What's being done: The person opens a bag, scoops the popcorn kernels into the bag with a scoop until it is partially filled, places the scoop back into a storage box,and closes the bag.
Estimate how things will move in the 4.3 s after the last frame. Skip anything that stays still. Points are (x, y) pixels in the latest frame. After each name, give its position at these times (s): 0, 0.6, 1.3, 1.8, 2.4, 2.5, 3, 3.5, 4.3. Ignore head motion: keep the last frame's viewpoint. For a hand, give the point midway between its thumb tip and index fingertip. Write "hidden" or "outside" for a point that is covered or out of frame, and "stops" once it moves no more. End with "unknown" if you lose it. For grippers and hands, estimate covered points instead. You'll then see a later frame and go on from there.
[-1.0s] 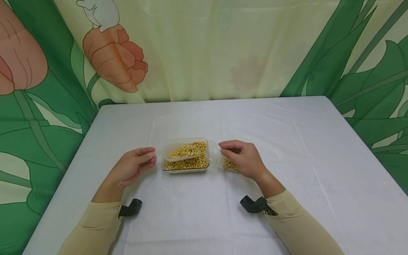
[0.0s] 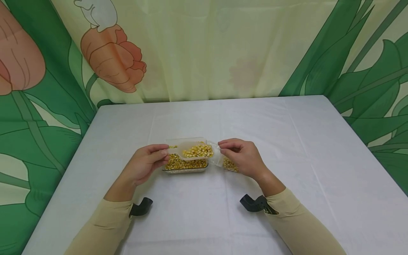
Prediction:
translucent plastic scoop: (193, 151) (200, 151) (203, 151) (203, 151) (187, 147) (178, 147) (165, 148) (159, 151) (164, 154)
left hand: (169, 151) (177, 150) (185, 148) (184, 147) (166, 141) (158, 139) (146, 137) (145, 135) (152, 140)

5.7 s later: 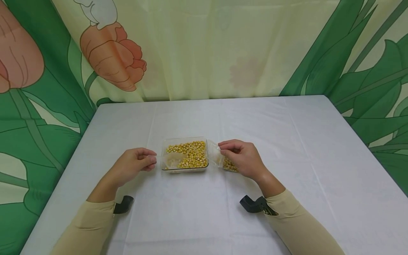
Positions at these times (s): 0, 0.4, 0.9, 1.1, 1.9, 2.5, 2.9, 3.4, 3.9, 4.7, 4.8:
translucent plastic scoop: (173, 160) (177, 159) (177, 159) (177, 158) (175, 156) (176, 154) (177, 151) (182, 150) (190, 149) (199, 151) (199, 151)
left hand: (157, 158) (161, 159) (159, 157) (159, 156) (155, 154) (156, 153) (155, 152) (159, 151) (165, 150) (173, 150) (174, 150)

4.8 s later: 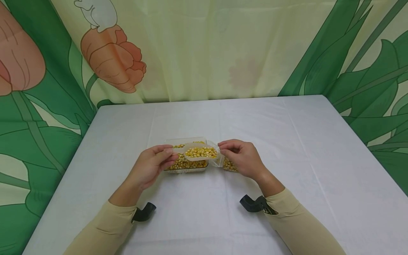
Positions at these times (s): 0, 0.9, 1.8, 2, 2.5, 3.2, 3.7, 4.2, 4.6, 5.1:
translucent plastic scoop: (198, 152) (203, 151) (202, 151) (202, 151) (197, 148) (180, 143) (170, 144) (167, 146) (171, 148) (172, 149)
left hand: (173, 150) (184, 149) (184, 149) (183, 148) (177, 144) (155, 136) (148, 137) (152, 141) (156, 143) (155, 145)

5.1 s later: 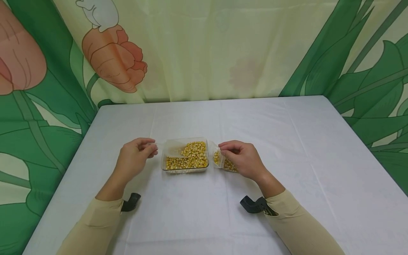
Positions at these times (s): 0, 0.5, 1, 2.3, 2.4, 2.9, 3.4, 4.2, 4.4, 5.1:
translucent plastic scoop: (173, 149) (178, 151) (179, 151) (181, 149) (181, 148) (186, 147) (193, 149) (203, 151) stops
left hand: (156, 145) (161, 148) (160, 148) (156, 148) (157, 147) (162, 146) (169, 148) (181, 147) stops

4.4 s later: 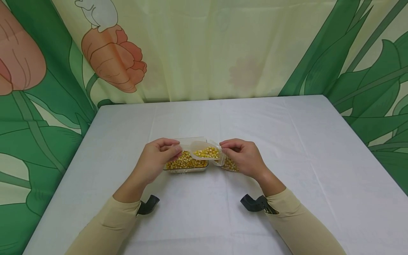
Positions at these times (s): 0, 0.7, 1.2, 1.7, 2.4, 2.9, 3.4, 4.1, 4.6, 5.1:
translucent plastic scoop: (203, 151) (202, 150) (199, 149) (190, 146) (171, 144) (171, 149) (176, 152) (182, 155) stops
left hand: (182, 147) (183, 146) (178, 144) (171, 140) (151, 129) (158, 135) (160, 144) (164, 153) stops

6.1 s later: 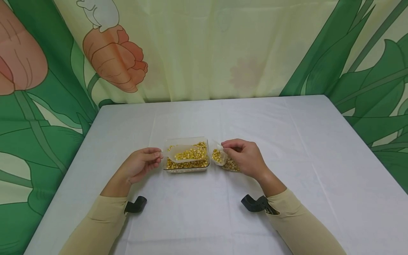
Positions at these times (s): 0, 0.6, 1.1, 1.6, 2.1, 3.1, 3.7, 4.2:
translucent plastic scoop: (186, 154) (192, 149) (199, 150) (201, 150) (200, 149) (183, 144) (182, 147) (181, 149)
left hand: (162, 154) (168, 150) (173, 147) (176, 146) (177, 145) (159, 141) (160, 146) (161, 150)

